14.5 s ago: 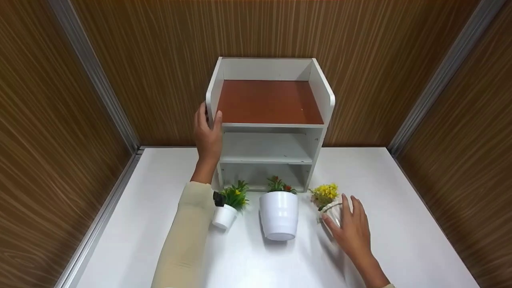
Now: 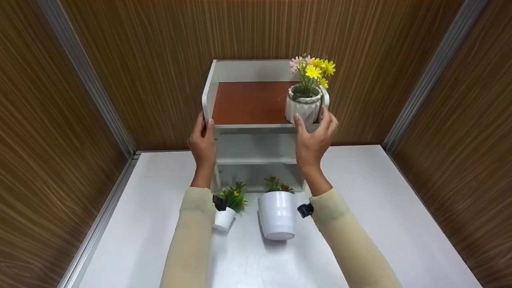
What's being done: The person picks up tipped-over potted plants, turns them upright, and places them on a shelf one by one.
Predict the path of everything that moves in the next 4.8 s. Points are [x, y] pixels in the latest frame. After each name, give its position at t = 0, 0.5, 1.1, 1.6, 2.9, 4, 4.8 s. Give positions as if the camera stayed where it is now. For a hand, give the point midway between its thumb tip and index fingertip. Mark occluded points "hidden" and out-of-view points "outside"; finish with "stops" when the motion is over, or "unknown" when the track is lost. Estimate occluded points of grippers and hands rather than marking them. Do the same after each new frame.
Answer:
right hand: [313, 109] [316, 135] [310, 175] [303, 195] [288, 206] [293, 211] [289, 220]

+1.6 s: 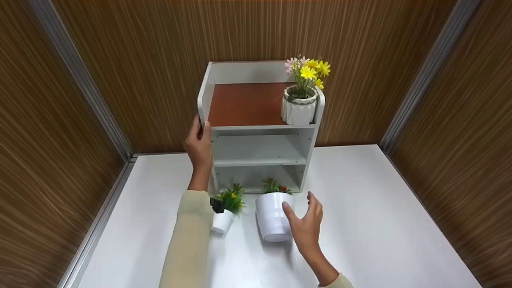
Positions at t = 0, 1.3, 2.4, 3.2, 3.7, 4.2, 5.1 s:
right hand: [300, 195] [285, 207] [291, 212] [287, 221] [289, 220] [289, 218] [293, 207]

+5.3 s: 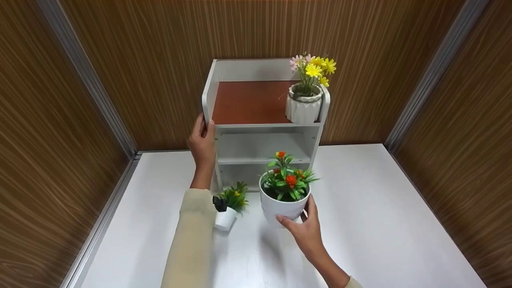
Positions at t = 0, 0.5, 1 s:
large white pot with orange flowers: [285, 194] [285, 175] [284, 156]
right hand: [297, 199] [296, 181] [294, 163]

